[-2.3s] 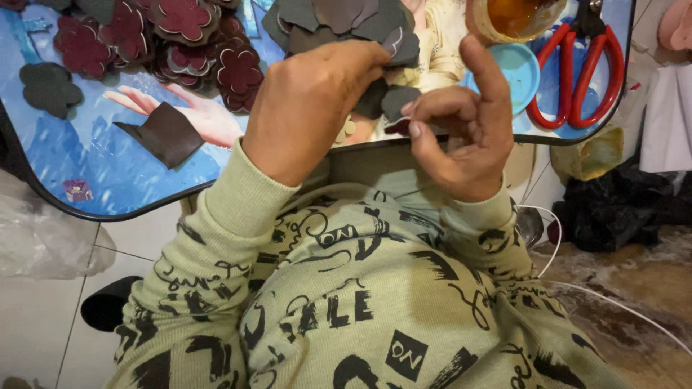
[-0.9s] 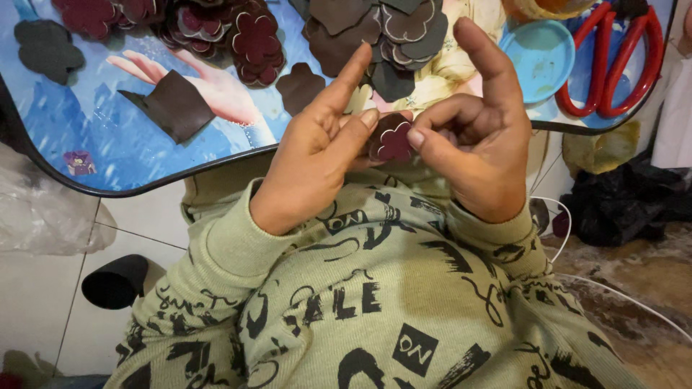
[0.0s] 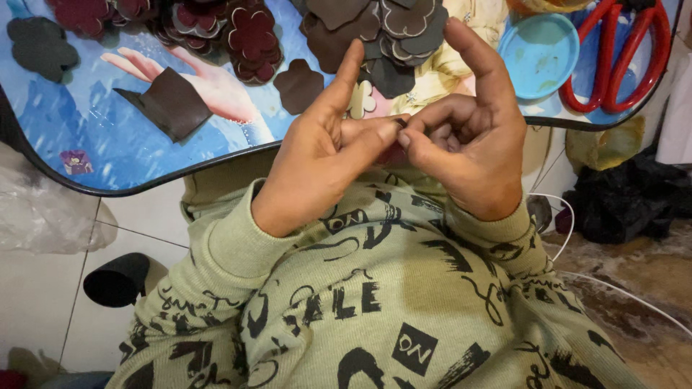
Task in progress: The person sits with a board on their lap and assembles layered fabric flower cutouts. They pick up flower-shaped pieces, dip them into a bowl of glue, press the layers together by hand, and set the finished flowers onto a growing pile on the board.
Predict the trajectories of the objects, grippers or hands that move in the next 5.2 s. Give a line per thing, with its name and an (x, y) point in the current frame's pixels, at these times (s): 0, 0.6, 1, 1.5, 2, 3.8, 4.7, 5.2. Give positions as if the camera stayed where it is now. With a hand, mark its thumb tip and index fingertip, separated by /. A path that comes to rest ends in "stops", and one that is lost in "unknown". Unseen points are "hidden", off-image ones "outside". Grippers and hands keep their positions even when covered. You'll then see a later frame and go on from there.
maroon flower cutout with white back: (397, 132) (396, 130) (398, 128) (400, 124) (351, 63) hidden hidden hidden
dark brown backing cutout: (398, 122) (396, 116) (399, 113) (402, 112) (344, 51) hidden hidden hidden
left hand: (382, 132)/(351, 44) (388, 133)/(325, 27) (391, 134)/(326, 27) (393, 131)/(327, 22) (336, 99)/(284, 6) unknown
right hand: (411, 137)/(463, 39) (421, 138)/(482, 43) (424, 128)/(476, 39) (408, 143)/(462, 43) (429, 136)/(480, 48) (551, 81)/(565, 49) (416, 142)/(400, 118) (426, 143)/(412, 120)

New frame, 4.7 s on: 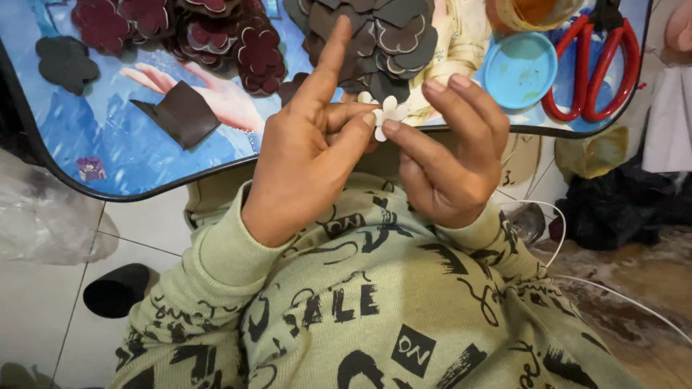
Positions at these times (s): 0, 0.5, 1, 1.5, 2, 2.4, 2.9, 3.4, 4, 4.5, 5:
maroon flower cutout with white back: (386, 118) (389, 116) (400, 140) (416, 136) (423, 123) (435, 115) (427, 55) (423, 64) (424, 74) (432, 82) (433, 88)
left hand: (369, 119)/(340, 25) (373, 115)/(337, 25) (384, 132)/(383, 74) (329, 85)/(332, 61) (367, 94)/(364, 55) (420, 40)/(411, 27) (402, 12)/(398, 1) (412, 21)/(403, 12) outside/(291, 12) (360, 42)/(362, 26) (403, 76)/(401, 60)
right hand: (410, 145)/(394, 122) (419, 145)/(405, 124) (417, 138)/(463, 111) (434, 139)/(471, 84) (439, 128)/(483, 57) (451, 118)/(501, 44) (444, 66)/outside (439, 71)/outside (439, 70)/outside (447, 82)/outside (451, 86)/(538, 4)

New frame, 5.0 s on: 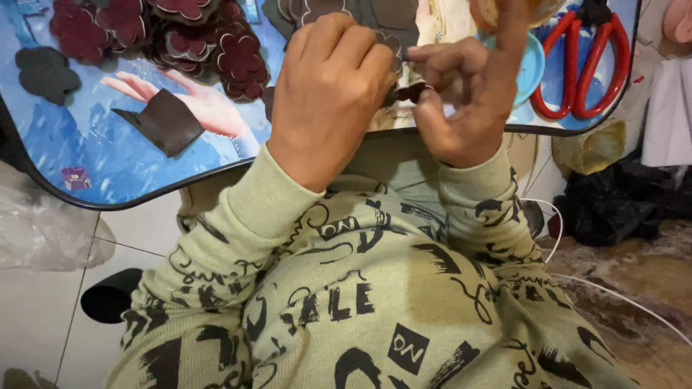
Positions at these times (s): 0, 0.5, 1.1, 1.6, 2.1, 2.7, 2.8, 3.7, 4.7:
maroon flower cutout with white back: (411, 92) (409, 85) (411, 106) (398, 111) (396, 108) (418, 92) (427, 89) (406, 123) (373, 158)
dark brown backing cutout: hidden hidden hidden hidden hidden (343, 85) (360, 95) (329, 79) (376, 141)
dark gray backing cutout: hidden (387, 87) (387, 87) (387, 87) (387, 87) (380, 69) (387, 79) (379, 83) (379, 83)
left hand: (380, 80)/(376, 65) outside/(307, 1) (382, 47)/(368, 41) (391, 50)/(375, 48) (388, 43)/(372, 41) (323, 55)/(315, 39) (328, 75)/(313, 45) (306, 70)/(277, 28) (354, 143)/(344, 84)
right hand: (430, 88)/(511, 5) (427, 75)/outside (432, 107)/(530, 24) (419, 111)/(479, 17) (421, 110)/(493, 11) (438, 90)/(572, 5) (445, 86)/(575, 7) (424, 109)/(518, 4) (393, 154)/(457, 60)

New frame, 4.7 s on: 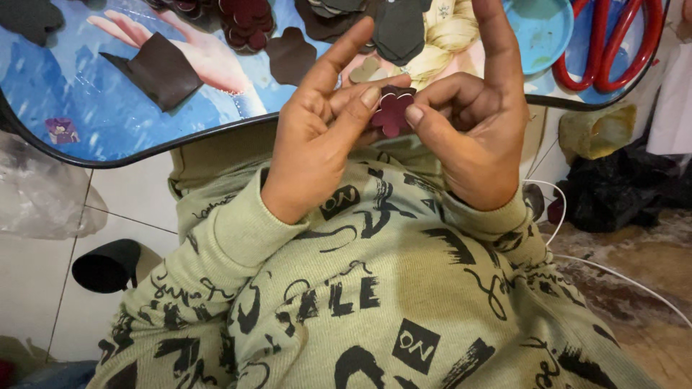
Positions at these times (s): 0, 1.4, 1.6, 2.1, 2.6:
maroon flower cutout with white back: (391, 113) (383, 95) (385, 97) (391, 110) (392, 110)
dark brown backing cutout: (396, 94) (387, 80) (389, 83) (392, 91) (394, 92)
left hand: (372, 93)/(363, 26) (377, 96)/(343, 20) (381, 97)/(348, 19) (385, 110)/(354, 28) (386, 110)/(357, 27)
right hand: (414, 108)/(492, 2) (414, 106)/(483, 13) (412, 105)/(476, 12) stops

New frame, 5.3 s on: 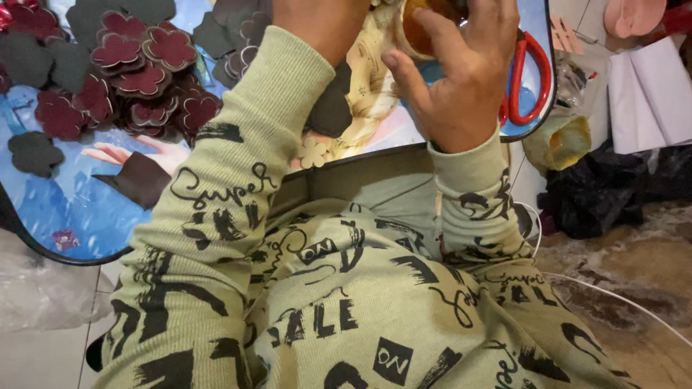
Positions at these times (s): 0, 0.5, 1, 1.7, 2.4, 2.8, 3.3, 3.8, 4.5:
maroon flower cutout with white back: hidden hidden hidden hidden (317, 153) (317, 155) (319, 166) (348, 154) (332, 155)
right hand: (387, 55)/(422, 21) (404, 74)/(436, 53) (395, 123)/(408, 104) (379, 151)/(366, 133) (350, 169)/(327, 153) (345, 170)/(319, 155) (357, 163)/(367, 136) (368, 157)/(407, 119) (352, 161)/(386, 123)

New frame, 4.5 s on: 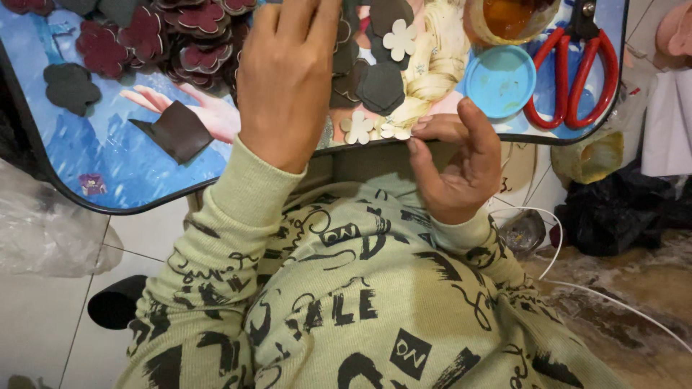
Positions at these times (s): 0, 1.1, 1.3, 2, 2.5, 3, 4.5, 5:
maroon flower cutout with white back: (398, 130) (422, 126) (416, 128) (400, 163) (401, 156) (375, 158) (374, 151) (377, 150)
dark brown backing cutout: hidden hidden hidden (386, 124) (370, 140) (369, 145) (375, 140) (378, 140)
left hand: (317, 42)/outside (385, 112)/(381, 89) (388, 102)/(382, 88) (360, 108)/(387, 101) (351, 133)/(373, 123) (354, 142)/(379, 147) (368, 161)/(372, 130) (371, 157)/(370, 135)
right hand: (414, 139)/(472, 100) (438, 135)/(521, 101) (434, 136)/(512, 99) (422, 160)/(500, 77) (416, 148)/(467, 66) (395, 148)/(441, 65) (395, 150)/(445, 74) (395, 151)/(446, 75)

